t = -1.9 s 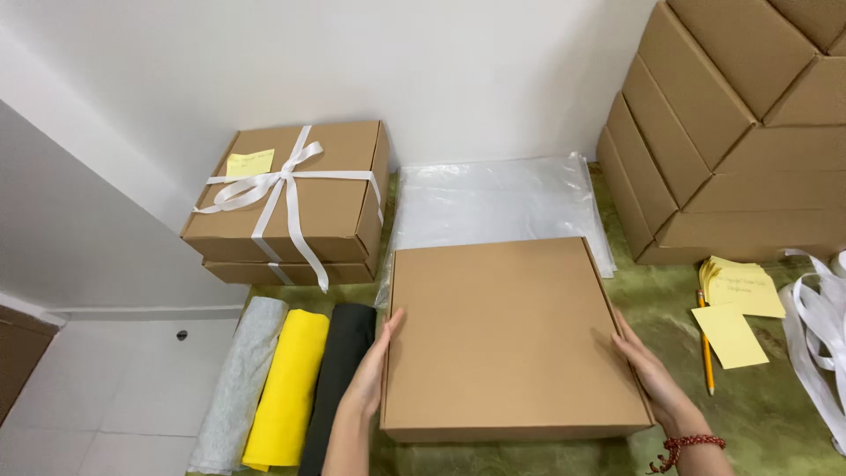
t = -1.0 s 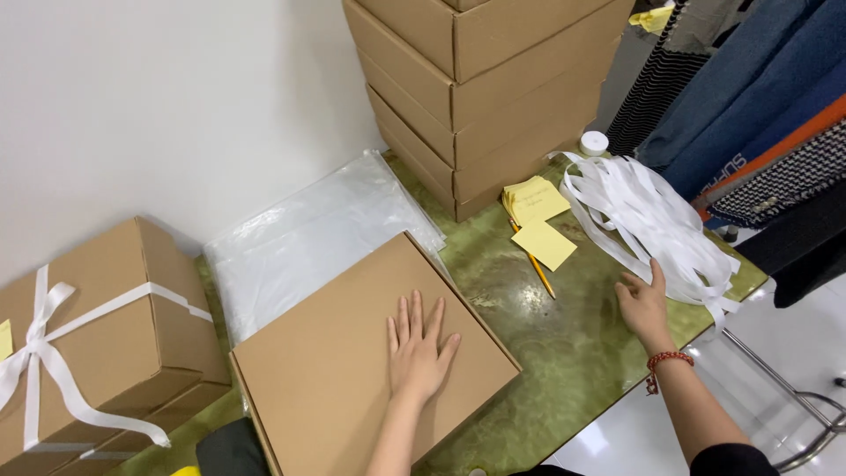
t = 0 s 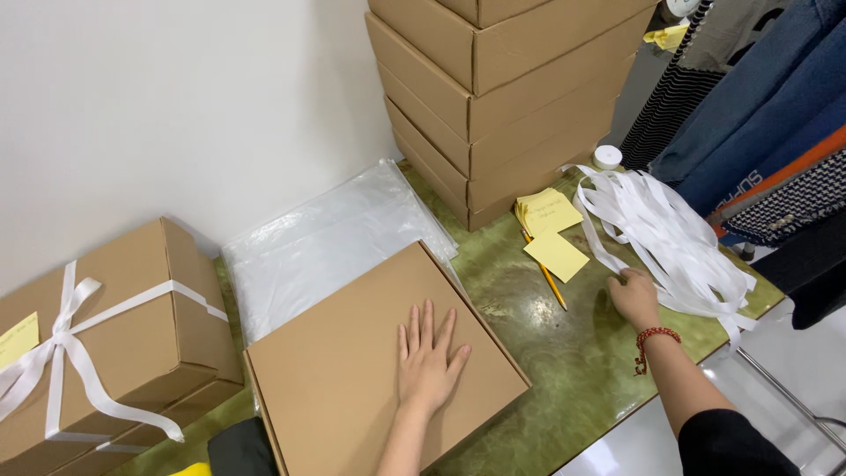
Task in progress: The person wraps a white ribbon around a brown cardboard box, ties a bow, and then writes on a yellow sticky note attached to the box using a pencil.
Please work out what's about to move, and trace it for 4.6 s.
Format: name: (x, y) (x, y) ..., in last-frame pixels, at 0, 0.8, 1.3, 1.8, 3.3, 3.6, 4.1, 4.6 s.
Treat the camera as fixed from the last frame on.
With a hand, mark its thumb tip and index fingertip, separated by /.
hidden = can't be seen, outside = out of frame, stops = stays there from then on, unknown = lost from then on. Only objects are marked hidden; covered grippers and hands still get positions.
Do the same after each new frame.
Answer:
long white ribbon strip: (599, 249) (599, 253) (517, 314) (374, 327) (407, 329) (409, 323) (407, 340) (332, 329)
left hand: (466, 346)/(453, 310) (467, 348)/(453, 311) (456, 309)/(484, 320) (147, 369)/(143, 334) (431, 337)/(451, 323) (436, 329)/(456, 329) (422, 321)/(422, 317) (249, 339)/(262, 324)
right hand: (609, 276)/(614, 280) (615, 281)/(616, 286) (456, 343)/(457, 355) (541, 330)/(544, 330) (518, 320)/(521, 306) (475, 299)/(474, 293) (474, 335)/(466, 324) (592, 274)/(612, 258)

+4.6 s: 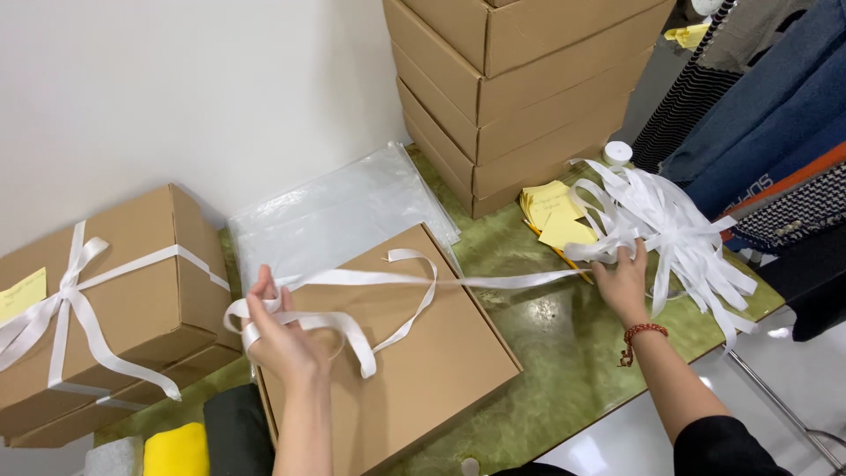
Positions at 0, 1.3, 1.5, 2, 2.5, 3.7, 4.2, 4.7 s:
long white ribbon strip: (330, 297) (393, 295) (361, 286) (300, 335) (360, 349) outside outside outside
left hand: (249, 297)/(263, 285) (368, 277)/(394, 270) (298, 277)/(319, 256) (221, 311)/(189, 291) (328, 352)/(370, 306) outside outside outside
right hand: (591, 266)/(613, 251) (491, 299)/(486, 276) (509, 286)/(514, 273) (515, 292)/(504, 280) (430, 339)/(421, 304) outside outside outside

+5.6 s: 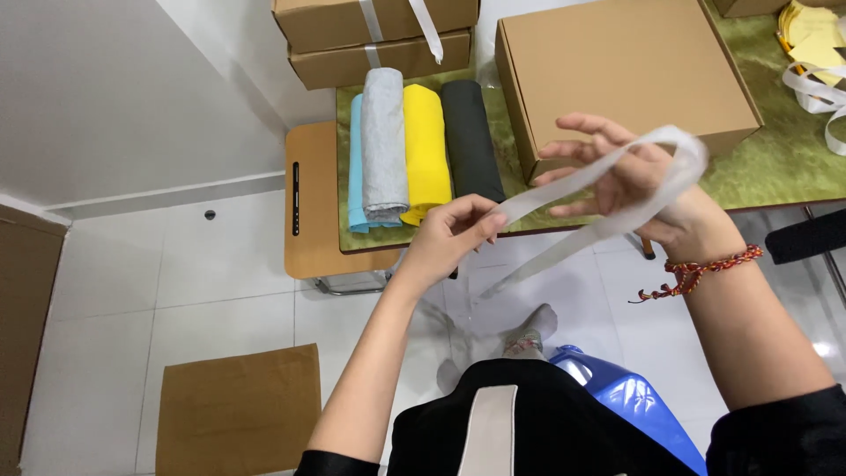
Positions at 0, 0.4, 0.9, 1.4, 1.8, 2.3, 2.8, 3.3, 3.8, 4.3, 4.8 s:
long white ribbon strip: (582, 178) (488, 209) (476, 202) (502, 220) (553, 236) (703, 170) (712, 119) (645, 113) (639, 99) (631, 71) (617, 71)
left hand: (501, 217)/(501, 225) (465, 204)/(468, 205) (377, 234)/(384, 241) (501, 208)/(496, 234) (525, 245)/(516, 250) (621, 178)/(593, 193) (600, 126)/(594, 132) (551, 153)/(539, 157) (531, 109)/(524, 118) (517, 83)/(511, 94) (504, 84)/(503, 95)
right hand: (591, 147)/(561, 125) (511, 202)/(497, 239) (563, 176)/(565, 191) (501, 220)/(501, 225) (586, 222)/(588, 237) (803, 153)/(809, 174) (837, 116)/outside (749, 68)/(746, 81) (757, 83)/(749, 89) (750, 46)/(744, 57) (734, 50)/(724, 65)

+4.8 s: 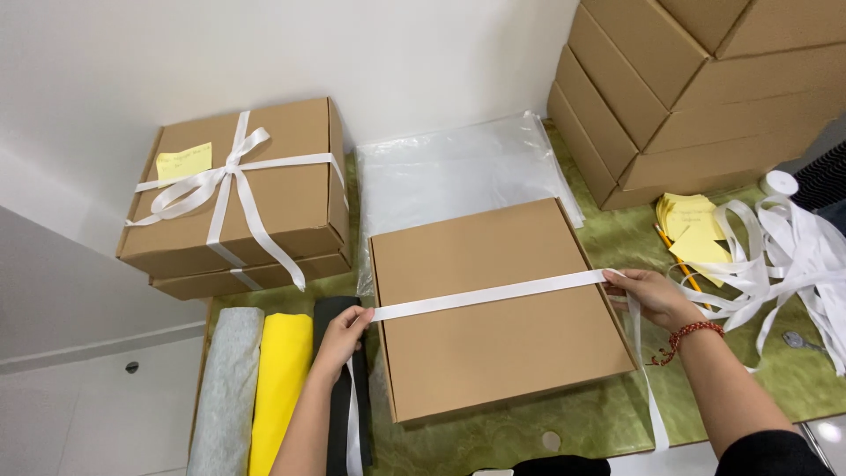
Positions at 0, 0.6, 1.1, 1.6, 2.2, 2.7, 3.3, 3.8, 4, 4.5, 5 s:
brown cardboard box: (493, 307) (495, 304) (494, 305) (494, 311) (527, 313) (509, 217) (495, 189) (490, 183) (492, 191) (511, 251) (514, 254)
long white ribbon strip: (489, 294) (489, 292) (490, 296) (490, 302) (504, 272) (374, 315) (385, 295) (392, 280) (392, 291) (406, 354) (428, 342)
left hand: (371, 312)/(374, 320) (371, 309)/(378, 321) (374, 325)/(381, 334) (385, 332)/(387, 334) (379, 321)/(380, 322) (363, 259)/(375, 259) (368, 230)/(377, 232) (375, 230)/(378, 237) (371, 242)/(374, 247) (382, 302)/(384, 295) (410, 321)/(409, 320)
right hand: (603, 272)/(599, 280) (595, 283)/(588, 283) (595, 288)/(590, 290) (593, 287)/(595, 297) (609, 276)/(598, 282) (629, 231)/(624, 234) (612, 213)/(605, 213) (611, 209)/(603, 207) (616, 215)/(608, 213) (645, 276)/(635, 274) (607, 291)/(605, 291)

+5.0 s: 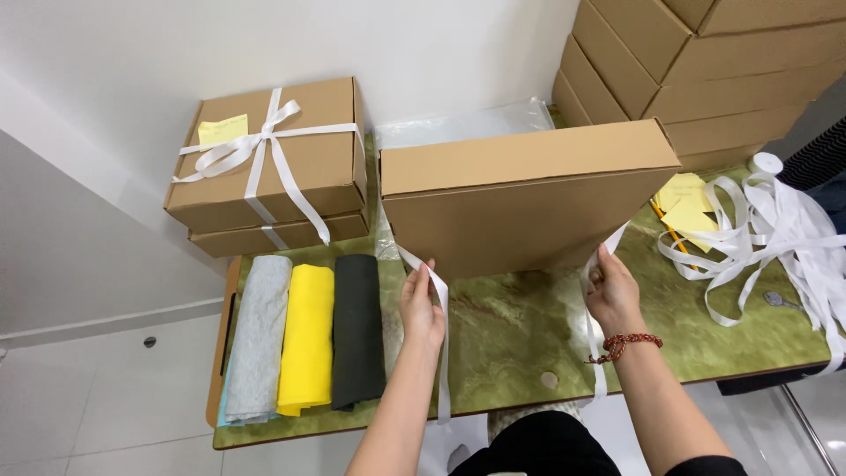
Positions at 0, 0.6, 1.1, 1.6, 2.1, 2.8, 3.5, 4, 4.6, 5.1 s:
long white ribbon strip: (439, 288) (515, 276) (521, 266) (519, 266) (512, 266) (516, 267) (513, 274) (525, 273) stops
left hand: (424, 266)/(422, 267) (516, 275)/(515, 274) (530, 269)/(518, 262) (526, 270)/(519, 268) (527, 267)/(517, 263) (515, 268)/(510, 267) (497, 289)/(499, 289) (506, 249)/(527, 249) (508, 43)/(504, 67) (520, 262)/(517, 248)
right hand: (599, 247)/(598, 249) (540, 262)/(537, 262) (514, 256)/(520, 263) (524, 261)/(528, 273) (514, 280)/(523, 273) (526, 273)/(531, 281) (525, 270)/(536, 279) (522, 273)/(541, 286) (527, 271)/(538, 287) (529, 268)/(542, 282)

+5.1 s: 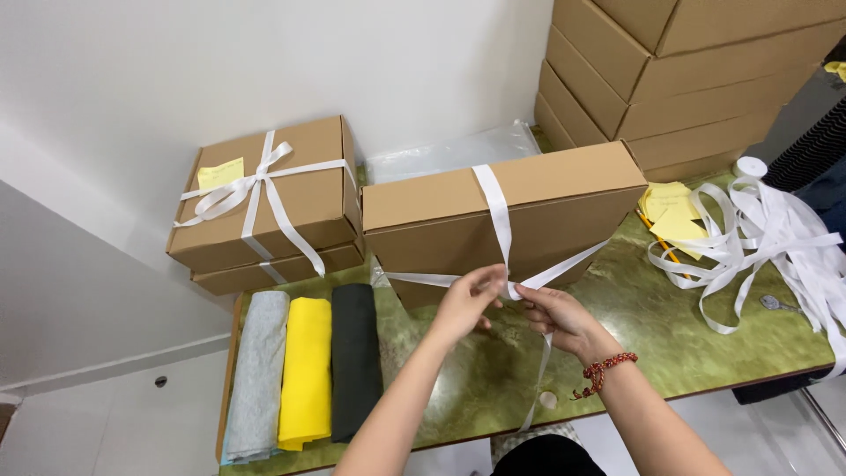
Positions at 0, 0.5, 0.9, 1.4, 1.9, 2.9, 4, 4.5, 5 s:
long white ribbon strip: (510, 287) (514, 281) (515, 279) (508, 265) (503, 262) (499, 255) stops
left hand: (504, 283)/(501, 269) (503, 266)/(498, 263) (498, 238)/(489, 231) (490, 213)/(480, 214) (493, 195)/(484, 195) (490, 169)/(483, 169) (499, 160)/(501, 157) (501, 181)/(461, 162) (502, 171)/(497, 160)
right hand: (515, 288)/(529, 300) (517, 285)/(528, 298) (519, 282)/(520, 298) (505, 279)/(496, 289) (498, 276)/(489, 287) (488, 266)/(477, 275) stops

